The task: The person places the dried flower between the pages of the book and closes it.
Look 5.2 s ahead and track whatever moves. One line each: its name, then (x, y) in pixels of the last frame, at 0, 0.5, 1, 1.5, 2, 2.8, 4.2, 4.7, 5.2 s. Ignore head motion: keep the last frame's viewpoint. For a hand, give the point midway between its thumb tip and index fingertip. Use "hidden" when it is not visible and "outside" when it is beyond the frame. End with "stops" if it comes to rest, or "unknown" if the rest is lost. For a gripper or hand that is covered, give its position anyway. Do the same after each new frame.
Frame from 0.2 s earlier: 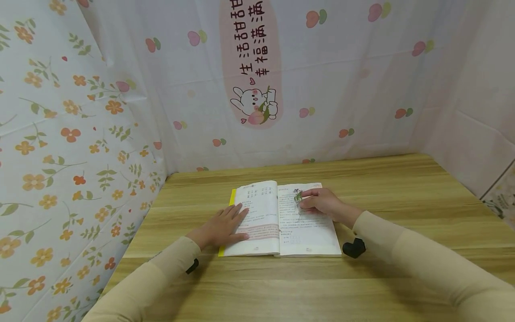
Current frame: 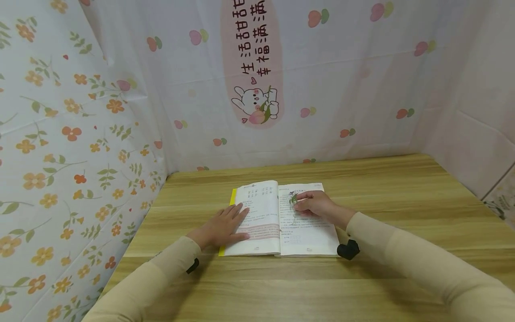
dried flower sprig: (294, 200) (286, 205) (283, 209) (285, 210) (285, 210) (285, 210) (285, 210) (285, 210) hidden
book with yellow cover: (279, 219) (279, 219) (279, 219) (279, 219) (279, 219) (279, 219) (282, 215) (292, 215) (302, 217)
right hand: (298, 203) (290, 207) (287, 210) (293, 208) (311, 204) (323, 220) stops

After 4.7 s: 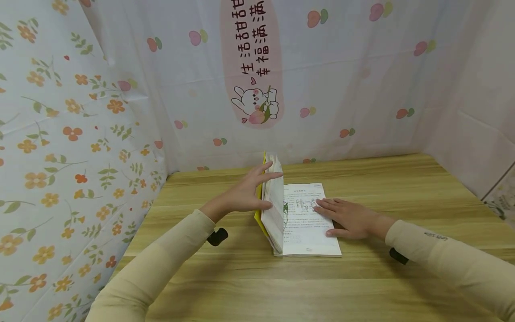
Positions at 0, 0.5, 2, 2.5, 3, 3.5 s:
book with yellow cover: (291, 215) (301, 217) stops
left hand: (280, 190) (309, 188) (290, 228) stops
right hand: (324, 222) (324, 221) (319, 210) (321, 236) stops

